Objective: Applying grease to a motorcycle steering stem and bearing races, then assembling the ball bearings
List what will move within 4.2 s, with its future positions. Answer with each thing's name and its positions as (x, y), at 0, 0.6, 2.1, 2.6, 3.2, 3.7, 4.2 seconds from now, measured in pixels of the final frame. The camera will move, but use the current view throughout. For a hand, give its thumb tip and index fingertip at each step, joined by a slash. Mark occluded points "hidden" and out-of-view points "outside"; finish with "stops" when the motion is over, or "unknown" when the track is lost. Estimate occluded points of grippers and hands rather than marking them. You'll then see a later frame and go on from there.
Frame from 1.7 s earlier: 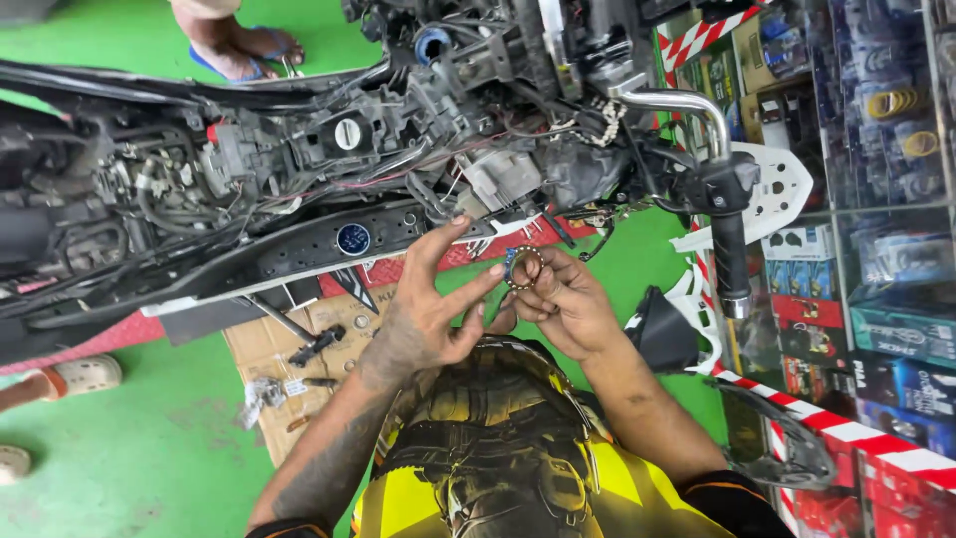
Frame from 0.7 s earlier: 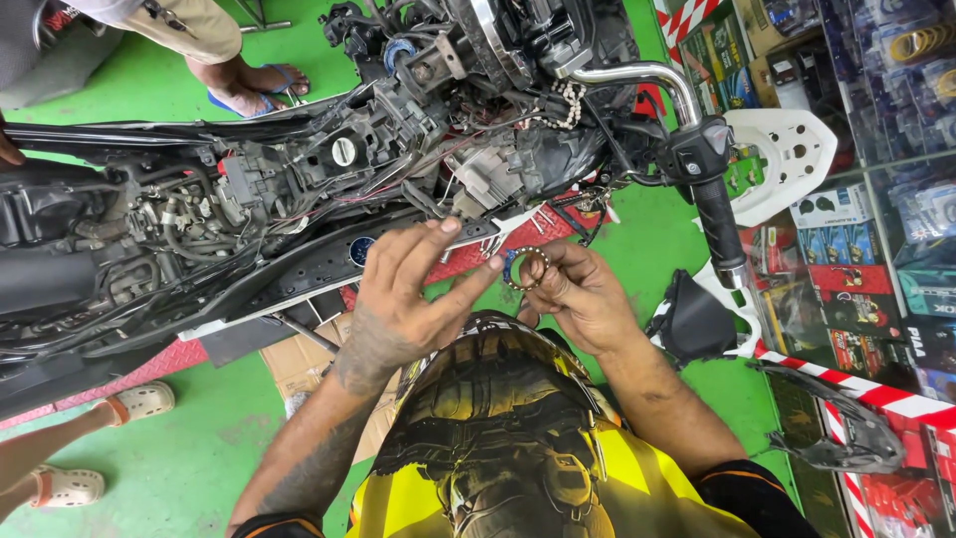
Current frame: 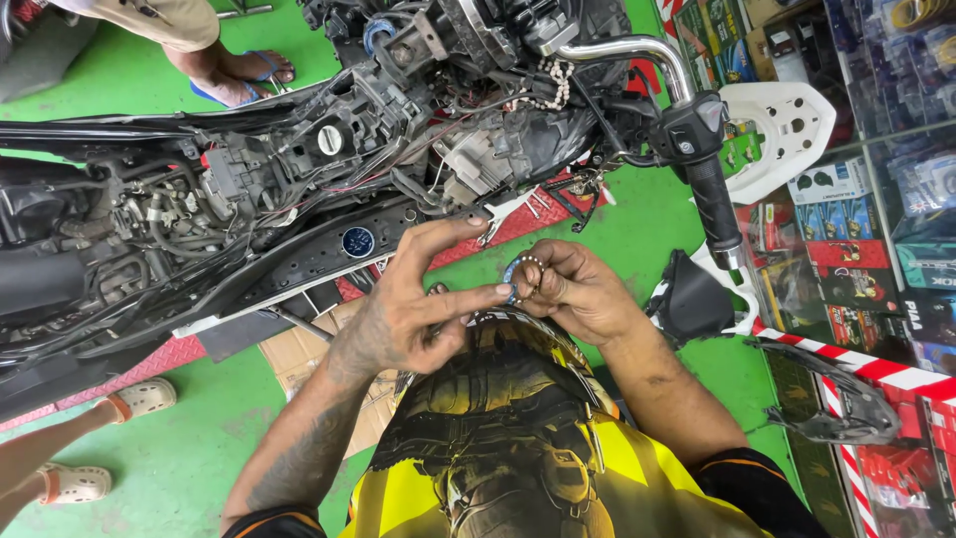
caged ball bearing ring: (523, 279) (517, 250) (506, 251) (501, 256) (505, 256) (533, 248) (530, 238)
left hand: (463, 314)/(509, 297) (472, 296)/(510, 272) (448, 259)/(509, 234) (443, 276)/(480, 241) (451, 271)/(488, 239) (461, 281)/(510, 264) (461, 269)/(512, 260)
right hand: (537, 273)/(532, 281) (534, 259)/(529, 256) (508, 269)/(512, 262) (511, 268)/(515, 266) (517, 270)/(522, 266) (550, 253)/(543, 256) (551, 245)/(543, 247)

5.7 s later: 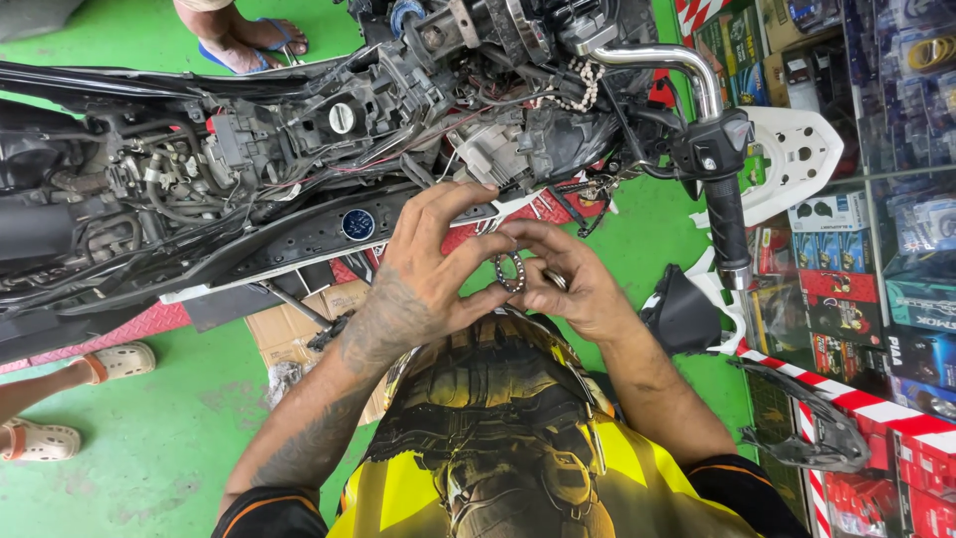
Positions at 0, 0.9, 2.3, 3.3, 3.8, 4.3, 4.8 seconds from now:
steel bearing race ring: (556, 278) (557, 271) (529, 283) (538, 270) (548, 276) (546, 281) (541, 280)
left hand: (520, 281)/(512, 239) (422, 269)/(411, 226) (380, 249)/(375, 232) (464, 257)/(492, 250) (461, 289)/(503, 261) (461, 298)/(500, 285) (455, 287)/(489, 270)
right hand: (522, 302)/(509, 232) (519, 295)/(511, 246) (505, 298)/(504, 272) (501, 294)/(497, 249) (506, 311)/(501, 253) (511, 314)/(502, 257) (517, 299)/(501, 265)

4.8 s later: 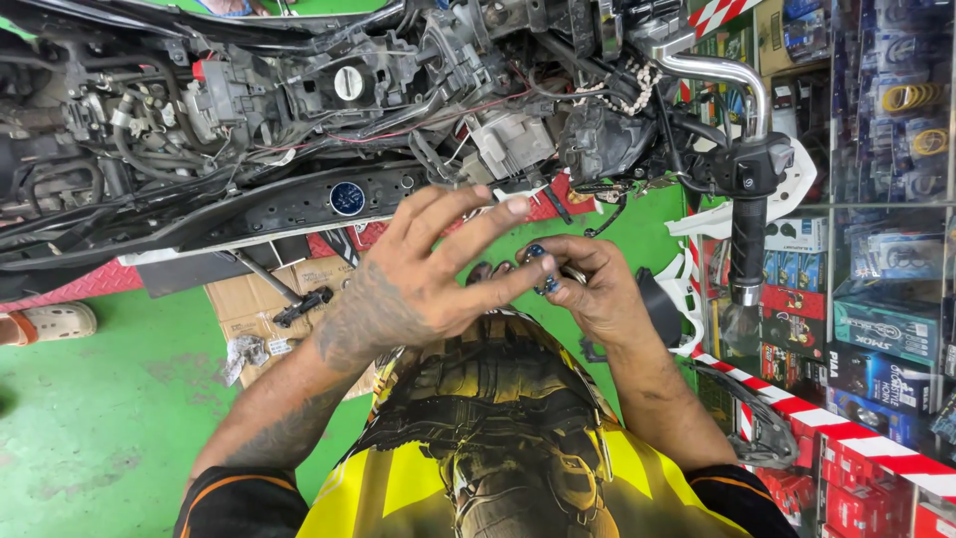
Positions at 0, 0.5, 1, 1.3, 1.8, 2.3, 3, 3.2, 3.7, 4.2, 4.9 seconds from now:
caged ball bearing ring: (542, 271) (537, 267) (560, 263) (550, 260) (527, 251) (514, 270) (508, 245) (512, 254) (545, 260) (552, 250) (559, 264)
steel bearing race ring: (575, 275) (579, 274) (590, 269) (587, 266) (552, 259) hidden hidden hidden hidden hidden (603, 267)
left hand: (508, 277)/(547, 263) (510, 281)/(536, 266) (504, 276)/(544, 259) (489, 291)/(526, 267) (348, 255)/(339, 231) (362, 220)/(354, 207) (389, 231)/(395, 206) (445, 251)/(471, 225) (509, 237)/(545, 226) (538, 240)/(560, 237) (499, 282)/(558, 264)
right hand: (552, 293)/(530, 256) (534, 292)/(530, 242) (555, 294)/(546, 236) (539, 293)/(544, 234) (515, 277)/(527, 228) (505, 289)/(518, 254) (504, 254)/(497, 236) (519, 259)/(499, 243) (560, 273)/(539, 240) (558, 260)/(539, 234) (560, 290)/(554, 241)

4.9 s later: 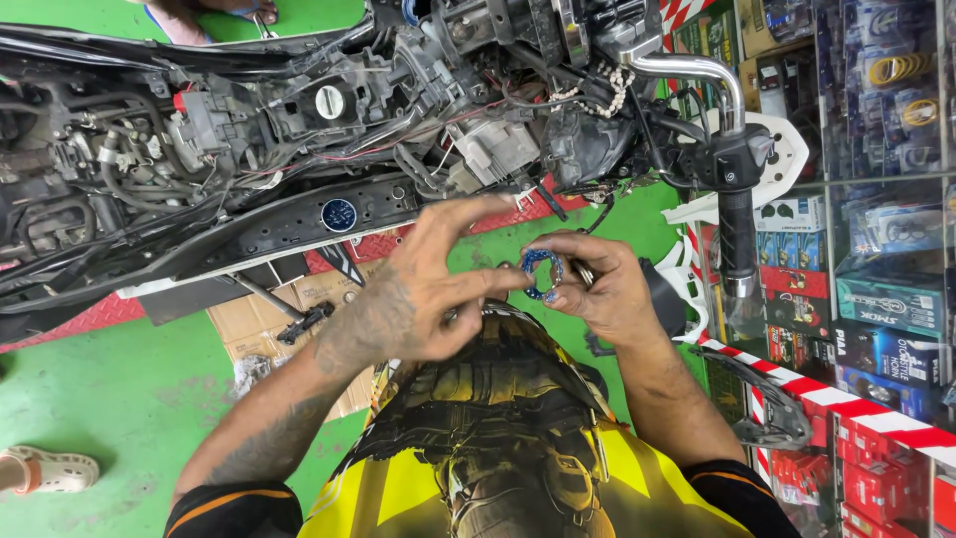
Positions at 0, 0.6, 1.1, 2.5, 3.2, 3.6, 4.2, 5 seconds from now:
caged ball bearing ring: (539, 273) (541, 284) (547, 292) (501, 299) (333, 19) (431, 7) stops
steel bearing race ring: (584, 273) (586, 282) (599, 290) hidden hidden hidden hidden hidden
left hand: (478, 297)/(535, 276) (480, 297)/(536, 280) (474, 338)/(546, 310) (488, 322)/(504, 268) (364, 55)/outside (421, 34)/outside (417, 22)/outside (395, 16)/outside
right hand: (541, 300)/(534, 249) (549, 311)/(536, 258) (544, 328)/(547, 264) (521, 313)/(483, 284) (525, 227)/(498, 227) (577, 285)/(568, 295) (578, 289)/(574, 298) (573, 288)/(573, 304)

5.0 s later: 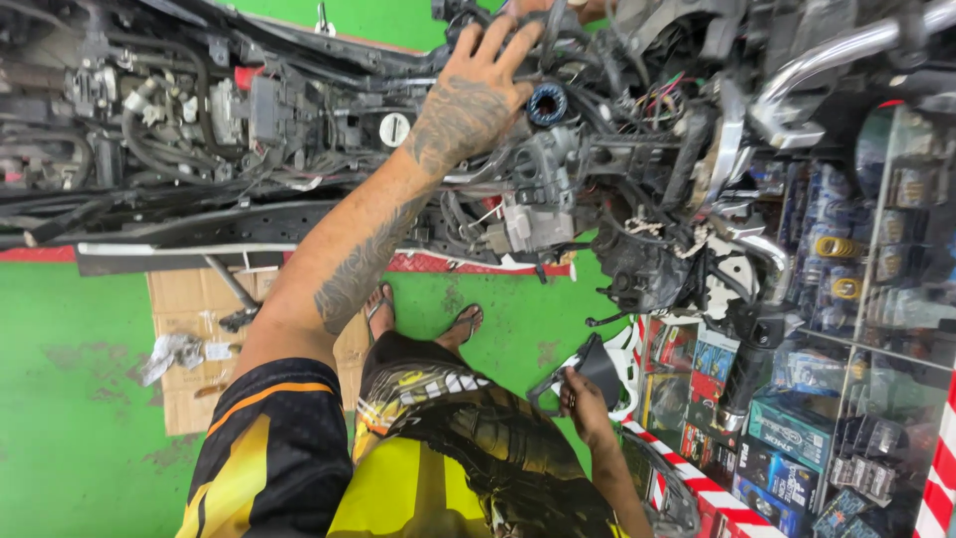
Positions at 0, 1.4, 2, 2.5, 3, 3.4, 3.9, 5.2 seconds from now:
steel bearing race ring: hidden (545, 377) (536, 341) (578, 359) (598, 358) (613, 357) (600, 383) (586, 371)
left hand: (525, 105)/(531, 86) (360, 248)/(348, 233) (496, 381)/(513, 336) (574, 424)/(598, 377) (587, 413)/(630, 379) (580, 394)/(628, 387) (600, 439)/(661, 412) (548, 408)/(597, 405)
right hand: (569, 370)/(565, 384) (552, 386)/(552, 365) (550, 352)/(548, 326) (588, 374)/(592, 341) (608, 375)/(616, 347) (618, 377)/(633, 347) (614, 399)/(612, 353) (602, 387)/(605, 352)

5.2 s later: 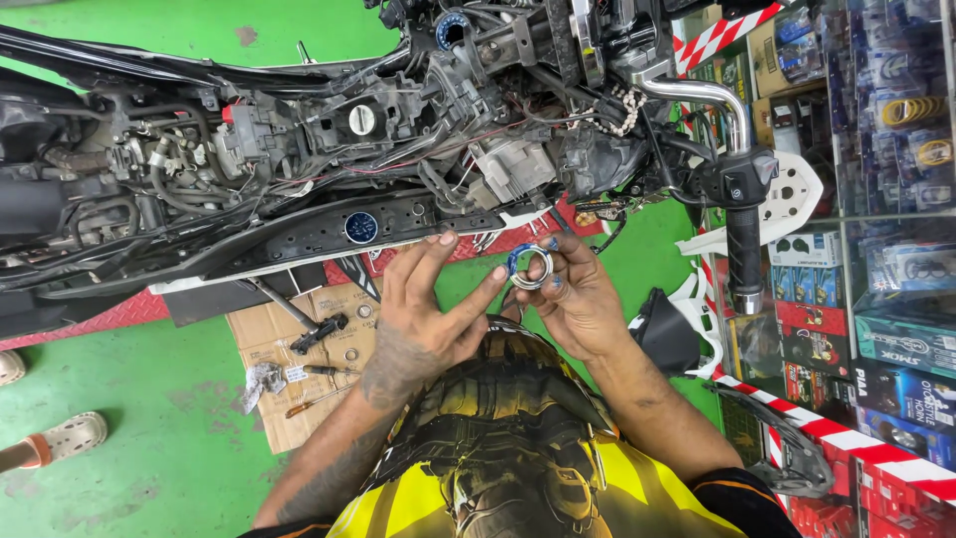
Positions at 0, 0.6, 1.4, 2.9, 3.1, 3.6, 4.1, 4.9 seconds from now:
steel bearing race ring: (529, 267) (526, 279) (528, 261) (523, 300) (534, 283) (541, 270) stops
left hand: (478, 301)/(509, 278) (482, 323)/(510, 271) (490, 325)/(515, 290) (512, 329)/(525, 273) (513, 348)/(490, 274) (502, 340)/(508, 291) (520, 342)/(521, 265) (501, 335)/(514, 263)
right hand: (546, 278)/(545, 245) (542, 291)/(541, 254) (549, 270)/(557, 262) (543, 295)/(558, 277) (554, 286)/(560, 261) (561, 280)/(564, 249) (557, 285)/(568, 258) (558, 288)/(568, 265)

